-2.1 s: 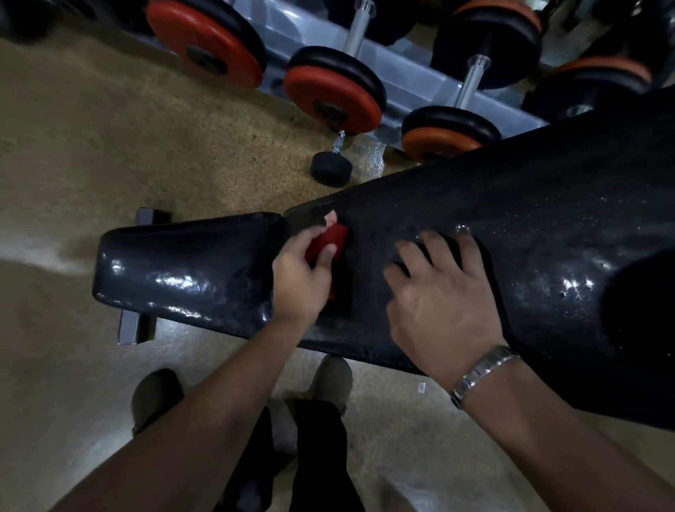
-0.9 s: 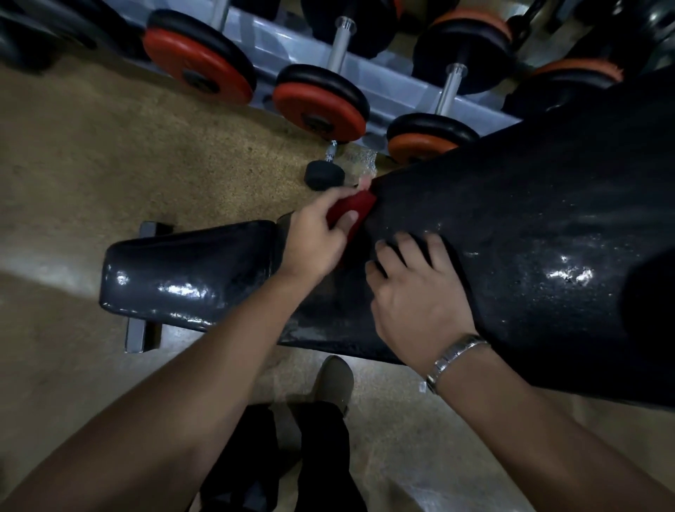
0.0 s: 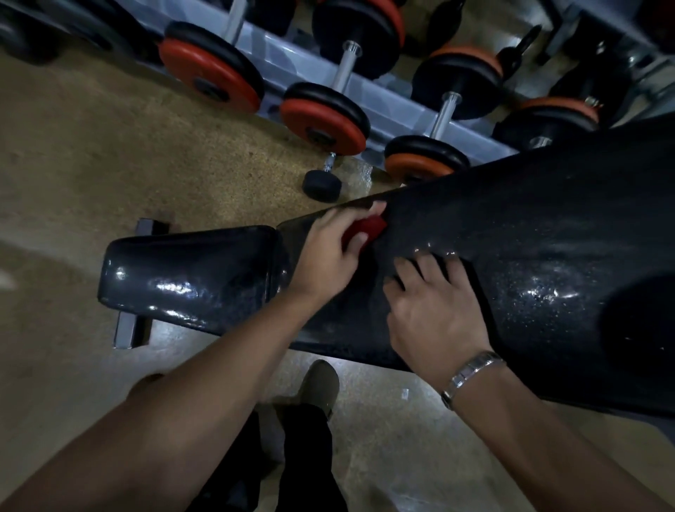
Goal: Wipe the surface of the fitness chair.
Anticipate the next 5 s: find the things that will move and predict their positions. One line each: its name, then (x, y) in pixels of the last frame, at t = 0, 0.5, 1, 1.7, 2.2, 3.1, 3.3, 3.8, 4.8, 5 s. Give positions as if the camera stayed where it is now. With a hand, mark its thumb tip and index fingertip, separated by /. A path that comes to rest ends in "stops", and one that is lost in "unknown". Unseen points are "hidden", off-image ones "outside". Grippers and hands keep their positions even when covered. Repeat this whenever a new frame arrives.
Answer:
red rag: (365, 228) (359, 233) (365, 228) (383, 224) (361, 274) (351, 316) (362, 291) (380, 322) (423, 362) (400, 327)
left hand: (360, 236)/(372, 214) (358, 241)/(366, 214) (368, 236)/(372, 211) (381, 237)/(393, 207) (356, 286)/(365, 259) (344, 325)/(350, 298) (356, 302)/(361, 275) (364, 337)/(371, 312) (401, 377)/(417, 346) (390, 342)/(392, 310)
right hand: (402, 325)/(408, 296) (405, 324)/(409, 297) (402, 318)/(406, 292) (400, 317)/(406, 294) (407, 314)/(409, 293) (421, 309)/(407, 279) (412, 308)/(403, 287) (404, 310)/(405, 290) (473, 329)/(471, 310) (487, 329)/(472, 309)

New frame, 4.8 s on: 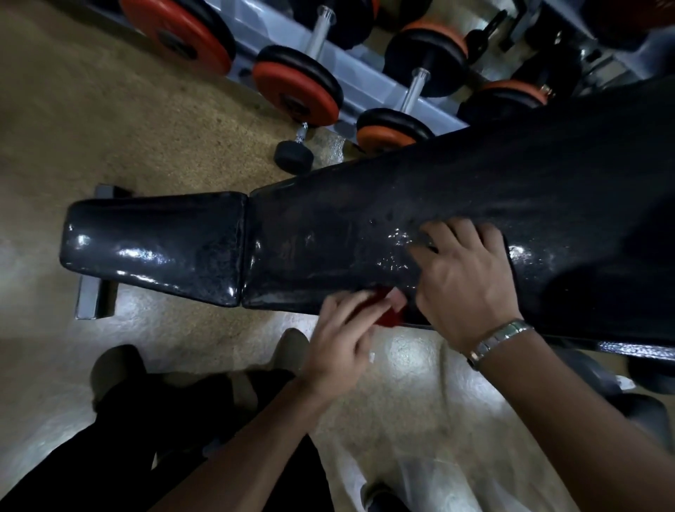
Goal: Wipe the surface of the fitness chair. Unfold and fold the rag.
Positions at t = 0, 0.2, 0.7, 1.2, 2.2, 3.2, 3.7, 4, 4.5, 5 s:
red rag: (387, 309) (368, 280) (407, 272) (398, 266) (385, 228) (369, 188) (263, 205) (225, 203) (247, 210) (222, 217)
left hand: (368, 324)/(382, 295) (359, 294)/(361, 265) (389, 287)/(403, 253) (382, 285)/(396, 255) (368, 238)/(384, 212) (356, 195)/(373, 172) (264, 171)/(292, 182) (211, 176)/(244, 186) (225, 193)/(240, 190) (230, 194)/(230, 214)
right hand: (429, 277)/(429, 262) (440, 274)/(429, 261) (440, 267)/(429, 264) (439, 259)/(431, 263) (442, 265)/(429, 261) (438, 258)/(427, 253) (294, 187)/(297, 189) (240, 183)/(243, 184) (297, 183)/(295, 181) (202, 296)/(174, 275)

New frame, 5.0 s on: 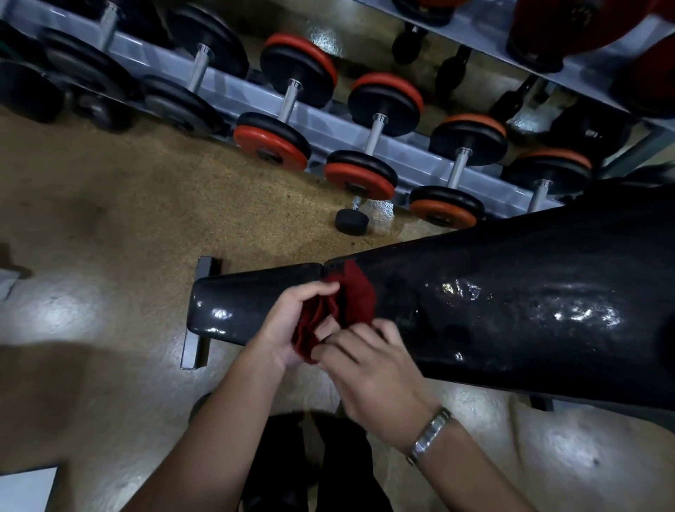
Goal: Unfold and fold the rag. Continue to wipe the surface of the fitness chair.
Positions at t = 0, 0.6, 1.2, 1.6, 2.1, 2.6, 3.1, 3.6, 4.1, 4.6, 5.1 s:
red rag: (337, 308) (342, 318) (366, 309) (346, 288) (356, 277) (345, 270) (350, 272) (377, 283) (409, 291) (441, 272) (444, 260)
left hand: (338, 289)/(342, 305) (328, 293)/(358, 295) (322, 285)/(332, 276) (300, 254)/(310, 253) (308, 263)/(309, 236) (287, 247)/(278, 241) (312, 246)/(308, 238) (341, 263)/(368, 255) (401, 271)/(406, 274) (475, 286)/(463, 254) (451, 281)/(458, 247)
right hand: (328, 368)/(312, 354) (352, 318)/(366, 297) (404, 312)/(423, 269) (403, 279)/(390, 275) (406, 290)/(409, 248) (383, 274)/(389, 269) (390, 255)/(389, 247) (372, 284)/(374, 269) (425, 323)/(418, 304) (563, 243)/(560, 233) (566, 242)/(568, 228)

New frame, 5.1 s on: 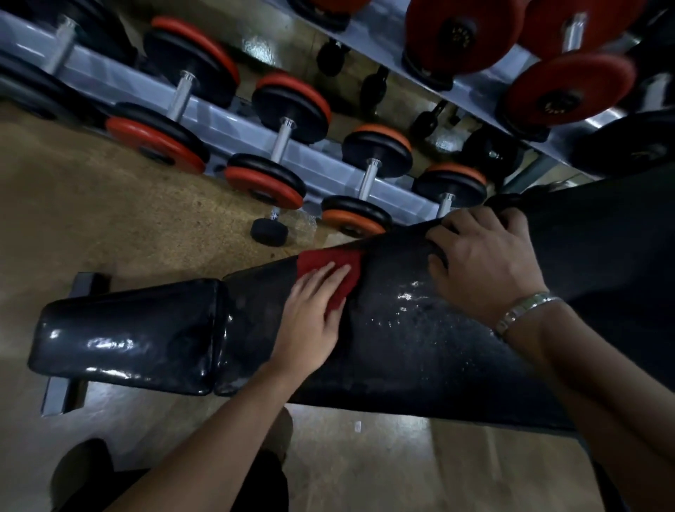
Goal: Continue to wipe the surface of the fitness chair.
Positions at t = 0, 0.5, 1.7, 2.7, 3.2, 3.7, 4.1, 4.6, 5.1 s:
red rag: (329, 276) (327, 264) (341, 281) (364, 349) (338, 352) (355, 374) (346, 383) (375, 405) (390, 394)
left hand: (338, 298)/(343, 261) (343, 278)/(342, 249) (361, 298)/(359, 266) (374, 380)/(384, 339) (354, 376)/(353, 335) (385, 404)/(379, 359) (365, 421)/(371, 370) (390, 443)/(399, 398) (391, 439)/(415, 396)
right hand: (437, 256)/(441, 241) (439, 261)/(442, 247) (438, 274)/(434, 240) (470, 299)/(467, 274) (472, 298)/(467, 266) (469, 298)/(464, 266) (470, 296)/(465, 266) (471, 297)/(465, 266) (508, 310)/(505, 297)

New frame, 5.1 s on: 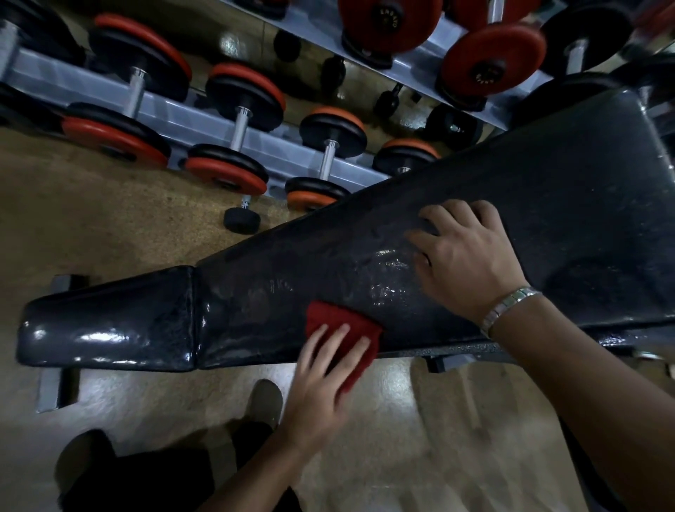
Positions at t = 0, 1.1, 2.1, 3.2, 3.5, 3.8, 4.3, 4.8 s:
red rag: (343, 338) (340, 286) (321, 259) (361, 203) (363, 189) (344, 200) (356, 198) (379, 218)
left hand: (347, 376)/(361, 335) (363, 312)/(362, 274) (332, 282)/(337, 246) (368, 229)/(378, 195) (363, 194)/(373, 171) (346, 216)/(354, 188) (366, 218)/(373, 186) (393, 252)/(406, 207)
right hand: (425, 252)/(425, 243) (423, 254)/(426, 245) (423, 254)/(423, 244) (424, 254)/(424, 245) (422, 254)/(423, 245) (423, 254)/(424, 246) (448, 248)/(441, 240) (447, 247)/(442, 238)

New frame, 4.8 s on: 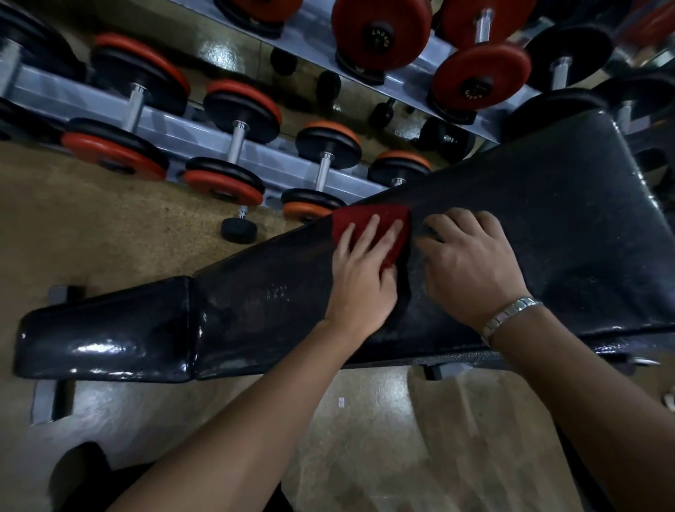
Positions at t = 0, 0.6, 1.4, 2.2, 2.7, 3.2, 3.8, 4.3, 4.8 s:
red rag: (371, 230) (341, 285) (354, 300) (384, 328) (378, 329) (372, 320) (393, 289) (405, 256) (397, 248)
left hand: (385, 264)/(397, 220) (348, 313)/(361, 276) (357, 334)/(373, 296) (383, 365)/(404, 330) (372, 364)/(398, 338) (362, 355)/(392, 329) (394, 327)/(425, 291) (416, 290)/(439, 250) (407, 283)/(429, 244)
right hand: (436, 258)/(432, 250) (436, 263)/(431, 250) (434, 262)/(430, 249) (440, 267)/(428, 252) (486, 273)/(470, 268) (498, 286)/(491, 270) stops

